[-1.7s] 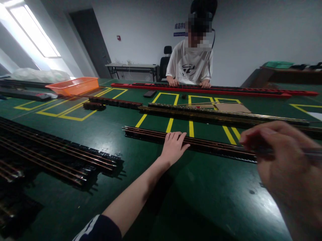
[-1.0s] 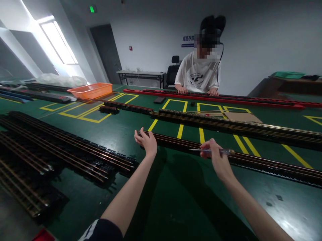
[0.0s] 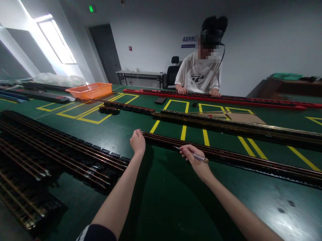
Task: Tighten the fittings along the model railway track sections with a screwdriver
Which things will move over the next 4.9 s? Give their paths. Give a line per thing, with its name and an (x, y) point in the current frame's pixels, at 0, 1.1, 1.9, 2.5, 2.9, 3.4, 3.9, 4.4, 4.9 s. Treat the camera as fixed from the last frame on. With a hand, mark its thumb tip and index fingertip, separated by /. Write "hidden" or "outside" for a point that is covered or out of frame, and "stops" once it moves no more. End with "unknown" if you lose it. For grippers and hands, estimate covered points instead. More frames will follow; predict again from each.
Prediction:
clear-handled screwdriver: (194, 155) (160, 144) (163, 142) (164, 143) (166, 143) (166, 143) (168, 141) (171, 140) (175, 142)
long black track section with copper rails: (229, 157) (216, 156) (217, 155) (217, 155) (217, 155) (217, 155) (216, 155) (216, 153) (218, 154)
left hand: (138, 131)/(142, 130) (138, 132)/(144, 133) (140, 132)/(146, 134) (141, 132)/(147, 134) (142, 132)/(148, 133) (142, 132)/(148, 133) (144, 131)/(149, 133) (148, 130)/(151, 132) (148, 131)/(151, 132)
right hand: (181, 147)/(179, 151) (150, 140)/(151, 143) (153, 139)/(153, 142) (153, 140)/(154, 143) (155, 140)/(155, 143) (155, 140)/(156, 143) (156, 139)/(157, 141) (159, 138)/(159, 140) (163, 140)/(163, 142)

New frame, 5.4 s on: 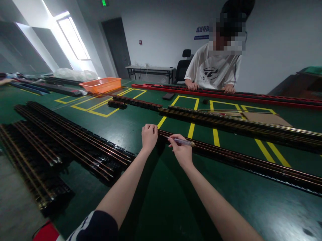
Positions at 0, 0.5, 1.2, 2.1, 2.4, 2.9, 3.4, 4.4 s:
clear-handled screwdriver: (181, 141) (184, 141) (184, 141) (189, 142) (189, 143) (192, 145) (196, 144) (197, 144)
long black track section with copper rails: (229, 156) (231, 157) (232, 157) (234, 157) (235, 158) (237, 159) stops
left hand: (155, 127)/(158, 129) (160, 129)/(164, 132) (160, 129)/(163, 131) (163, 131)/(167, 132) (164, 133)/(169, 132) (166, 138)/(169, 132) stops
right hand: (168, 137)/(169, 139) (171, 137)/(171, 140) (171, 137)/(171, 139) (176, 138)/(176, 142) (177, 140)/(176, 143) (179, 141)/(178, 143) (181, 140)/(181, 143) (181, 139)/(181, 142)

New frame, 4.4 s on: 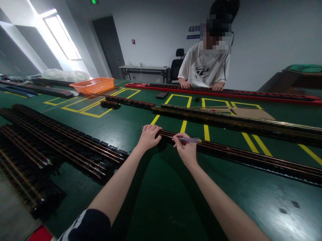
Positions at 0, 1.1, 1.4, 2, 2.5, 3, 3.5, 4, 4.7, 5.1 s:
clear-handled screwdriver: (187, 139) (187, 139) (187, 139) (193, 140) (193, 140) (194, 140) (199, 140) (194, 140) stops
left hand: (159, 135)/(162, 131) (157, 133)/(166, 130) (157, 134)/(165, 129) (165, 136)/(166, 130) (165, 136)/(165, 130) stops
right hand: (172, 135)/(173, 139) (172, 136)/(173, 138) (173, 136)/(173, 138) (179, 135)/(179, 139) (179, 136)/(179, 139) (179, 136)/(179, 138) (184, 135)/(183, 137) (179, 136)/(179, 138) stops

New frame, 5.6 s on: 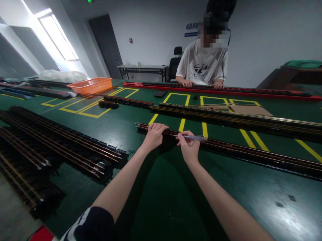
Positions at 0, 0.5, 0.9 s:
left hand: (159, 133)/(169, 129) (157, 132)/(167, 128) (165, 136)/(168, 129)

